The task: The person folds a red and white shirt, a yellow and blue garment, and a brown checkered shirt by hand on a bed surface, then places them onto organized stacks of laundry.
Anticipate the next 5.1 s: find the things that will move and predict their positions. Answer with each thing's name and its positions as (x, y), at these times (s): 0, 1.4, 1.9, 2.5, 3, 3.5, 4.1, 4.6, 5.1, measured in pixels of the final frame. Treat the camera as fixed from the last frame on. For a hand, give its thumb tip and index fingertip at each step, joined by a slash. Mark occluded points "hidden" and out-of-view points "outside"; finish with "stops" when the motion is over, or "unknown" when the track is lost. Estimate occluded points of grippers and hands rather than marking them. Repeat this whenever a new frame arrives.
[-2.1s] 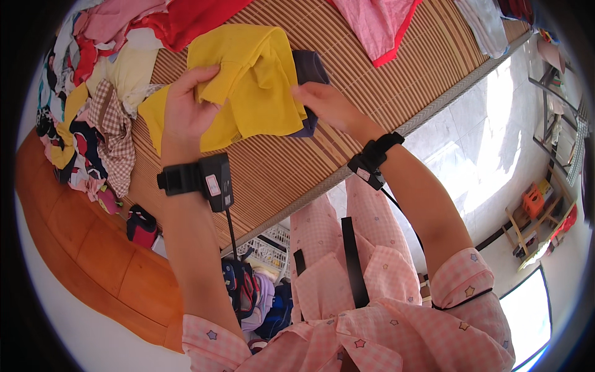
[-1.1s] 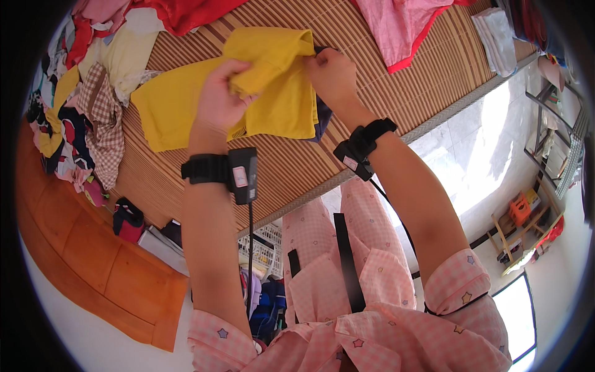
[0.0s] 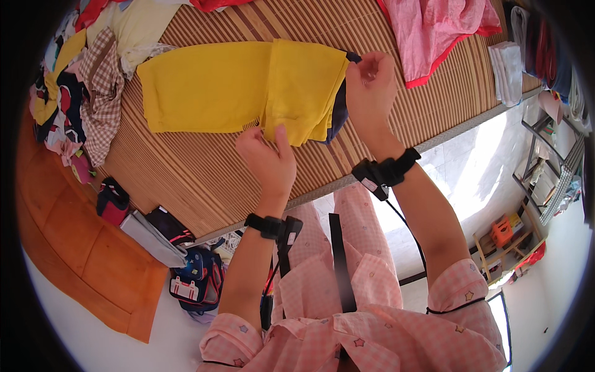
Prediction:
yellow and navy garment: (249, 89) (251, 133) (242, 124) (253, 130) (246, 136) (221, 133) (217, 138) (205, 128) (208, 127)
left hand: (285, 129)/(264, 124) (297, 177)/(292, 162) (270, 160)/(251, 155) (270, 164)/(266, 164) (270, 162)/(258, 141) (184, 135)/(217, 128) (237, 170)/(217, 157) (202, 155)/(204, 142) (197, 155)/(193, 160)
right hand: (348, 69)/(360, 48) (354, 140)/(353, 124) (301, 117)/(315, 101) (320, 134)/(326, 118) (314, 156)/(320, 154) (232, 176)/(232, 171) (234, 112)/(230, 95) (217, 118)/(226, 106) (250, 125)/(269, 110)

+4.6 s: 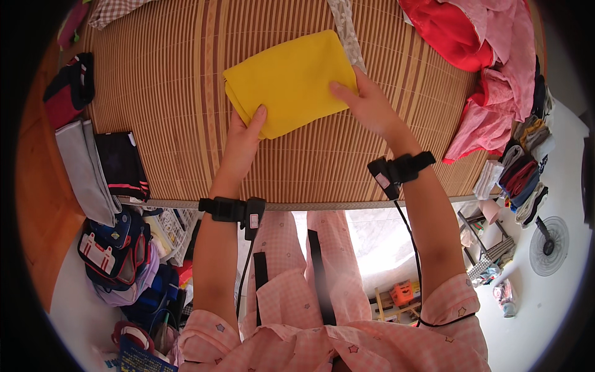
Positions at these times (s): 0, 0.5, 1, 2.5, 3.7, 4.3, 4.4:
yellow and navy garment: (291, 84) (292, 84) (302, 82) (513, 258) (538, 207) stops
left hand: (261, 107)/(259, 95) (249, 103)/(226, 105) (291, 84)/(286, 51) (522, 255)/(522, 247) (527, 203)/(522, 200) (360, 154)/(361, 156) (343, 141)/(344, 141)
right hand: (328, 88)/(327, 82) (339, 116)/(358, 116) (290, 106)/(297, 96) (506, 270)/(504, 262) (532, 217)/(535, 216) (462, 153)/(464, 141) (451, 137)/(453, 121)

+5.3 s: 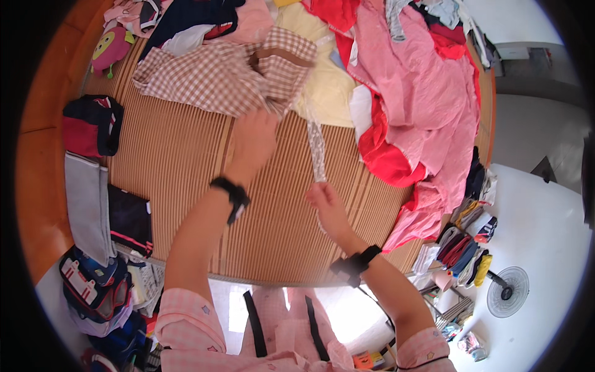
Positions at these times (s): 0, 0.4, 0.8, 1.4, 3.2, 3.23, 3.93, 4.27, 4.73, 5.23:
brown checkered shirt: (228, 76) (277, 204) (288, 230) (287, 229) (343, 236) (347, 240) outside outside outside outside
left hand: (268, 129)/(269, 125) (307, 262)/(305, 261) (304, 312)/(301, 280) (262, 268)/(260, 257) (342, 258)/(349, 252) (341, 265)/(349, 260) outside outside outside outside
right hand: (315, 187)/(312, 185) (324, 209)/(320, 200) (380, 241)/(368, 232) (316, 263)/(320, 269) (324, 247)/(332, 238) (327, 244)/(334, 234) (370, 352)/(365, 341) (463, 343)/(486, 336) (490, 311)/(501, 294) (415, 346)/(438, 332)

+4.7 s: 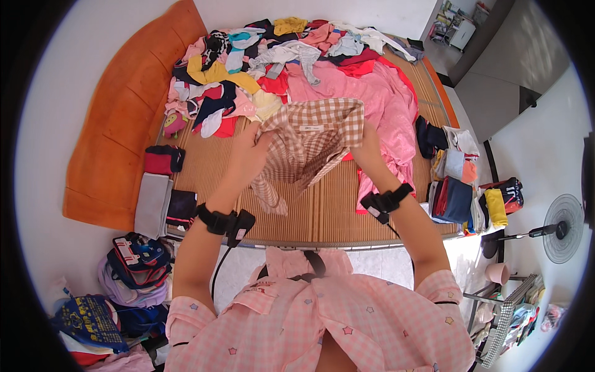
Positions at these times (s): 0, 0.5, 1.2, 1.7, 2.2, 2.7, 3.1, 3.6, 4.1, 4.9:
brown checkered shirt: (305, 144) (302, 191) (281, 189) (274, 193) (270, 192) (268, 182) (268, 180) (270, 182) (275, 186) (284, 198)
left hand: (272, 137)/(268, 132) (274, 198)/(257, 197) (258, 152)/(254, 152) (235, 200)/(226, 194) (230, 183)/(228, 184) (260, 152)/(254, 144) (261, 159)/(254, 159) (266, 166)/(262, 158) (275, 172)/(271, 168) (286, 185)/(284, 175)
right hand: (342, 127)/(347, 117) (335, 204)/(345, 182) (306, 148)/(319, 154) (269, 199)/(272, 187) (275, 181)/(277, 177) (287, 149)/(291, 146) (287, 156)/(290, 159) (279, 169)/(282, 159) (286, 184)/(287, 173) (328, 187)/(330, 180)

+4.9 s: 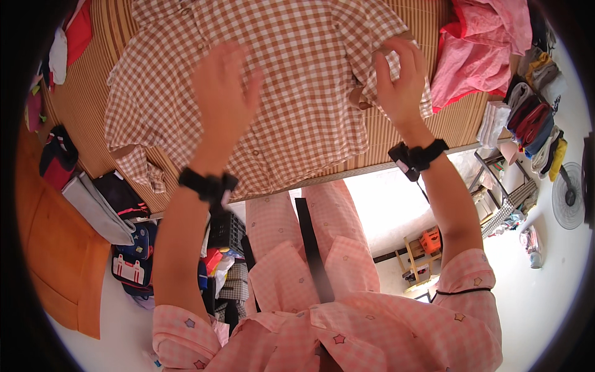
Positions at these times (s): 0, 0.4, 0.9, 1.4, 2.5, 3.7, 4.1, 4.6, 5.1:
brown checkered shirt: (265, 98) (265, 87) (268, 83) (207, 102) (216, 93) (218, 89) (207, 95) (208, 96) (168, 109)
left hand: (259, 72)/(244, 48) (284, 138)/(283, 104) (430, 164)/(422, 106) (363, 189)/(371, 120) (155, 106)/(152, 103) (143, 98)/(138, 102) (143, 106)/(139, 115) (115, 138)/(115, 139) (116, 165)/(119, 142)
right hand: (377, 60)/(383, 43) (410, 96)/(433, 87) (486, 95)/(479, 102) (426, 93)/(416, 92) (305, 40)/(314, 12) (266, 51)/(264, 18) (263, 56)/(261, 22) (177, 97)/(162, 73) (177, 100)/(161, 71)

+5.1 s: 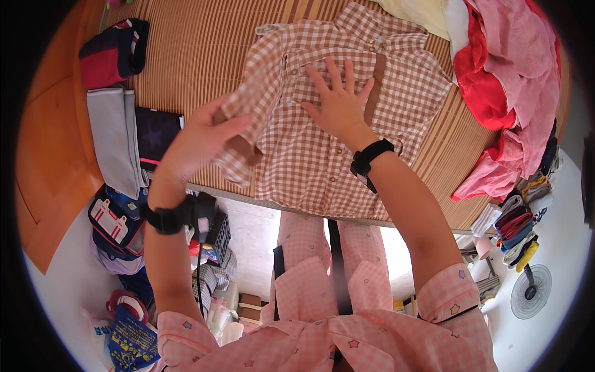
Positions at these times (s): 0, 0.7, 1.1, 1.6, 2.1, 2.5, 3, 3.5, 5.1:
brown checkered shirt: (342, 116) (361, 123) (346, 127) (349, 127) (355, 123) (359, 125) (352, 118) (355, 117) (364, 111)
left hand: (249, 119)/(247, 97) (363, 99)/(351, 89) (264, 176)/(250, 165) (295, 190)/(290, 175) (334, 99)/(325, 66) (343, 93)/(347, 63) (350, 95)/(354, 66) (330, 70)/(324, 38) (332, 44)/(323, 21)
right hand: (304, 101)/(310, 68) (359, 136)/(392, 112) (387, 117)/(385, 112) (422, 96)/(432, 85) (390, 138)/(399, 117) (459, 105)/(449, 105) (437, 107)/(447, 101) (441, 113)/(441, 110) (428, 85)/(435, 76)

